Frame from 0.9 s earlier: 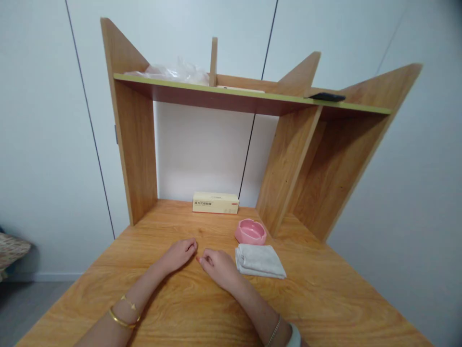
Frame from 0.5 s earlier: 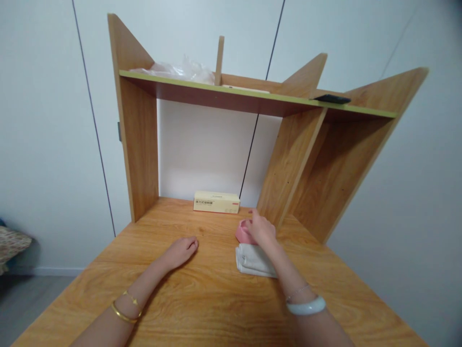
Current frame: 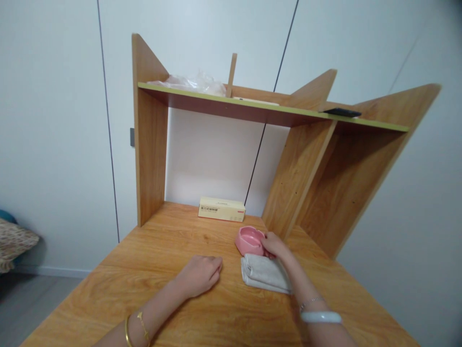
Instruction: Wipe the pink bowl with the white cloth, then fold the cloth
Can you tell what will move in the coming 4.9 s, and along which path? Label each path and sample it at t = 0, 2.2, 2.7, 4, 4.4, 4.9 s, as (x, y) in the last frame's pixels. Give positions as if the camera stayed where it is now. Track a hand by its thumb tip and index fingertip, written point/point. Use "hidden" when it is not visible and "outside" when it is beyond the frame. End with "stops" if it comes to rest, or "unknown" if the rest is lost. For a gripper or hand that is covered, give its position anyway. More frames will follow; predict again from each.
pink bowl: (250, 241) (182, 228) stops
white cloth: (265, 273) (165, 256) (172, 257) (172, 257) (172, 257) (177, 259)
right hand: (261, 241)/(259, 249) (186, 247)/(187, 244) (235, 243)/(236, 258) (228, 254)/(229, 267) (216, 265)/(214, 257) (188, 271)/(192, 259)

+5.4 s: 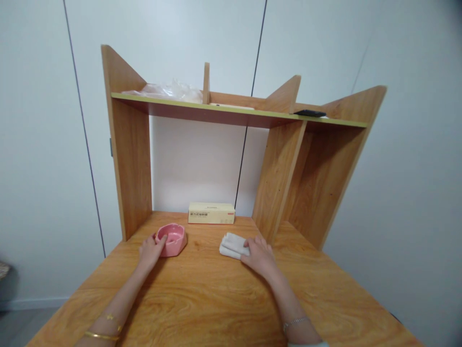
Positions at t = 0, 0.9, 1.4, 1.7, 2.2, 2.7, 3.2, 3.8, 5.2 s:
pink bowl: (172, 239) (201, 256) (203, 255) (203, 255) (198, 251) (207, 251) stops
white cloth: (235, 247) (225, 245) (222, 243) (222, 243) (219, 242) (222, 249) (223, 248) (223, 249) (222, 244)
left hand: (163, 237)/(159, 235) (192, 251)/(193, 249) (189, 252)/(193, 246) (192, 252)/(193, 240) (194, 251)/(190, 231) (208, 265)/(203, 239) (215, 265)/(205, 243) (212, 270)/(204, 243) (214, 266)/(206, 244)
right hand: (245, 256)/(246, 248) (228, 247)/(226, 248) (222, 251)/(218, 245) (223, 251)/(219, 246) (218, 257)/(212, 249) (212, 256)/(225, 243) (224, 250)/(229, 225) (217, 255)/(230, 234) (221, 252)/(230, 228)

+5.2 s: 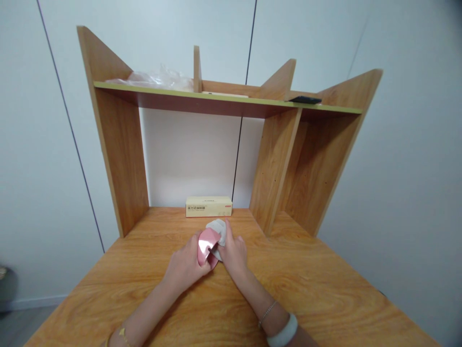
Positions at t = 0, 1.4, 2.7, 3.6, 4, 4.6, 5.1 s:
white cloth: (218, 234) (220, 234) (220, 234) (220, 245) (220, 240) (220, 234) (219, 239)

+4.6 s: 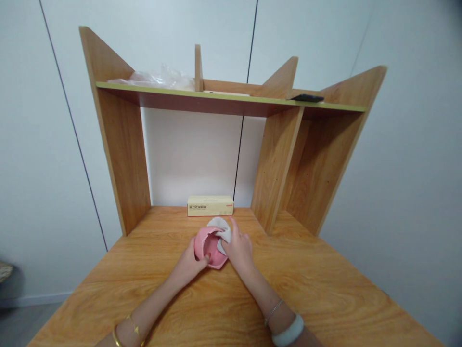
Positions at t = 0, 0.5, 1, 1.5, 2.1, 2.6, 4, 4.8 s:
pink bowl: (209, 247) (207, 248) (205, 237) (205, 244) (209, 248) (209, 239) (210, 241) (211, 250)
white cloth: (222, 233) (221, 238) (221, 243) (222, 239) (222, 236) (223, 245) (226, 240) (224, 237)
left hand: (209, 257)/(206, 237) (206, 254)/(201, 234) (210, 250)/(201, 234) (207, 252)/(200, 234) (206, 254)/(202, 234) (214, 253)/(204, 236) (210, 251)/(199, 230) (212, 263)/(207, 239)

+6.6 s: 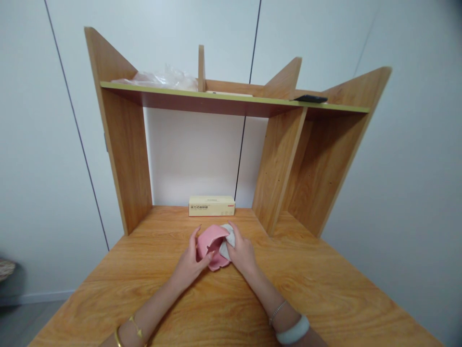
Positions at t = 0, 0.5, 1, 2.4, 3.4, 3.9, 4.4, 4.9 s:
left hand: (212, 253)/(200, 228) (215, 254)/(208, 237) unknown

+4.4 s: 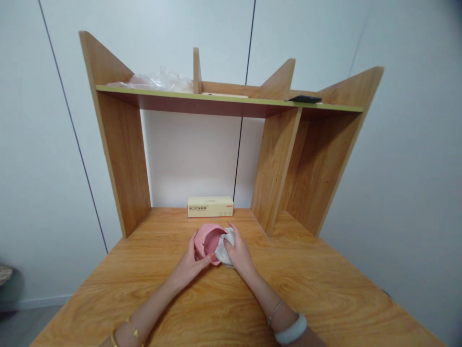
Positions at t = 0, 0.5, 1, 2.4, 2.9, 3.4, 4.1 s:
pink bowl: (209, 242) (209, 249) (209, 241) (197, 237) (204, 235) (251, 233) (249, 235)
white cloth: (224, 246) (224, 243) (224, 247) (224, 264) (212, 295) (212, 295) (209, 287)
left hand: (211, 251)/(199, 230) (207, 254)/(204, 236) (210, 253)/(196, 227) (189, 236)/(191, 247) (199, 240)/(198, 239) (201, 251)/(204, 249) (198, 256)/(199, 256)
right hand: (226, 241)/(227, 223) (222, 239)/(227, 220) (226, 240)/(230, 222) (232, 249)/(228, 252) (213, 235)/(212, 228) (262, 229)/(258, 231) (219, 261)/(213, 248)

